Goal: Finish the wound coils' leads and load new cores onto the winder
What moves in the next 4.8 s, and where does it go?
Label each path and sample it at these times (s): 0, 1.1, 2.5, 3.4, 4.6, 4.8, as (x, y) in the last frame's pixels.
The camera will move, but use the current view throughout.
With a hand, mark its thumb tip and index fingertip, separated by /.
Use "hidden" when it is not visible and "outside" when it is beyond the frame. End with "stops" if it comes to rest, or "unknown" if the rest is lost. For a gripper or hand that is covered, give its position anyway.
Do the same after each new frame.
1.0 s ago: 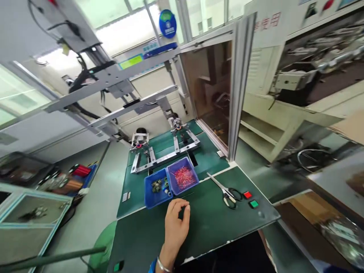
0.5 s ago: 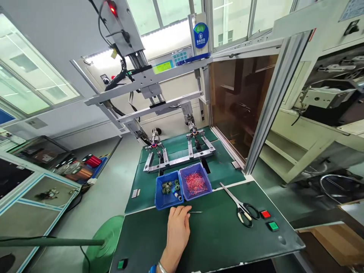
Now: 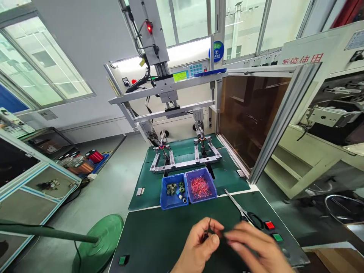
scissors with black and cream handles: (245, 215) (245, 215) (213, 217) (238, 210) stops
thin metal pick with dark handle: (208, 229) (185, 218) (187, 200) hidden (186, 214) (188, 212)
red wound coil: (219, 234) (197, 221) (195, 197) (205, 212) stops
left hand: (214, 233)/(216, 231) (195, 218)/(198, 222) (195, 196)/(197, 196) (204, 217)/(205, 211) (204, 219)/(200, 217) (201, 215)/(199, 216)
right hand: (225, 240)/(215, 235) (207, 215)/(203, 211) (215, 219)/(208, 217) (220, 215)/(219, 212) (209, 215)/(208, 225) (211, 218)/(211, 232)

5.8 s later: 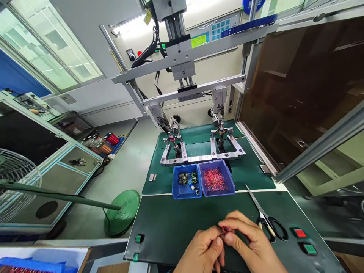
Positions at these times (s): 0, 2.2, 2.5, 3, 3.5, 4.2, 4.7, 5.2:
red wound coil: (172, 139) (172, 139) (172, 139) (172, 139) (172, 139) (173, 139) (172, 137) (171, 159)
copper wound coil: (221, 131) (221, 131) (221, 131) (221, 131) (221, 134) (220, 131) (214, 143) (195, 235)
left hand: (224, 235)/(230, 254) (165, 191)/(168, 187) (160, 150)/(159, 149) (169, 139)/(171, 140) (170, 136)/(173, 138) (170, 134)/(173, 136) (169, 129)/(171, 132) (166, 153)/(174, 153)
right hand: (225, 231)/(218, 229) (244, 187)/(242, 181) (230, 151)/(232, 153) (228, 132)/(228, 134) (222, 131)/(222, 135) (218, 126)/(217, 131) (216, 131)/(209, 140) (207, 250)/(194, 228)

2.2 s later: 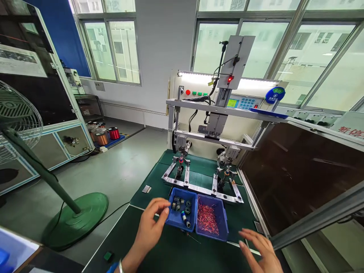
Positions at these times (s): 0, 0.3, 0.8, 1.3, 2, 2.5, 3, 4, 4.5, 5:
red wound coil: (181, 160) (181, 160) (181, 160) (181, 160) (182, 161) (183, 158) (181, 179) (171, 260) stops
copper wound coil: (227, 172) (227, 172) (227, 172) (227, 174) (227, 171) (225, 179) outside stops
green unwound stator core: (188, 210) (188, 210) (188, 210) (188, 210) (188, 210) (188, 210) (188, 210) (195, 225) (218, 189) (227, 172)
green unwound stator core: hidden hidden hidden hidden hidden hidden (179, 205) (181, 201) (182, 199) (180, 196)
left hand: (167, 207)/(170, 205) (171, 166)/(170, 164) (181, 159)/(180, 161) (182, 157)/(183, 160) (183, 155)/(183, 158) (184, 151)/(184, 154) (181, 171)/(185, 173) (177, 201)/(179, 205) (181, 200)/(182, 195) (184, 199)/(183, 192)
right hand: (240, 237)/(238, 230) (233, 193)/(234, 196) (233, 175)/(232, 176) (228, 172)/(226, 175) (226, 166)/(224, 170) (229, 170)/(219, 176) outside/(177, 266) (188, 233)/(191, 216) (209, 189)/(216, 187) (226, 170)/(230, 170)

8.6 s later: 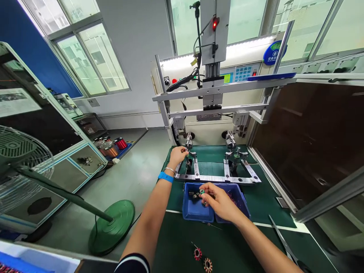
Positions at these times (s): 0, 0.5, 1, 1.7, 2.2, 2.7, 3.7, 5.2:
copper wound coil: (208, 265) (208, 265) (208, 265) (208, 265) (208, 265) (208, 265) outside (213, 259)
blue and white cylindrical cap: (202, 193) (238, 151) (238, 150) hidden hidden hidden hidden hidden
blue and white cylindrical cap: hidden hidden hidden hidden hidden hidden outside (207, 204)
right hand: (201, 194)/(198, 192) (233, 151)/(234, 151) (233, 152)/(237, 153) (232, 157)/(235, 157) unknown

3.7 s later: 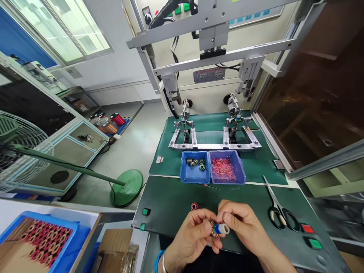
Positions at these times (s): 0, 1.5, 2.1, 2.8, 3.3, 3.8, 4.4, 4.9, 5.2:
scissors with black and cream handles: (278, 206) (278, 206) (278, 206) (278, 206) (278, 206) (278, 206) (278, 206) (291, 205) (271, 196)
copper wound coil: (213, 228) (206, 213) (211, 221) (215, 223) (221, 227) (222, 231) (220, 213) (216, 193) (227, 181)
blue and white cylindrical cap: (222, 228) (203, 169) stops
left hand: (209, 222)/(217, 220) (200, 207)/(202, 203) (206, 220)/(211, 206) (226, 235)/(223, 223) (227, 243)/(223, 215) (233, 233)/(232, 242) (222, 206)/(226, 213) (219, 183)/(221, 190) (235, 174)/(232, 179)
right hand: (222, 214)/(216, 221) (217, 205)/(210, 200) (216, 213)/(213, 220) (220, 223)/(215, 216) (223, 222)/(219, 227) (229, 220)/(227, 230) (268, 207)/(265, 202) (292, 213)/(289, 207) (270, 204)/(255, 190)

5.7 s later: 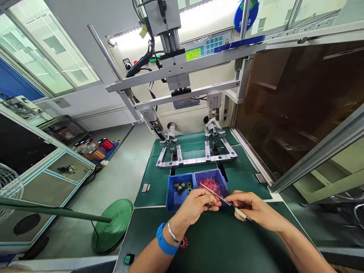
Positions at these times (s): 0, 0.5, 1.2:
scissors with black and cream handles: (233, 206) (233, 212) (259, 230)
left hand: (219, 197)/(214, 200) (220, 201)/(213, 205) (158, 220)/(161, 220)
right hand: (232, 213)/(225, 207) (232, 219)/(227, 217) (203, 247)/(199, 234)

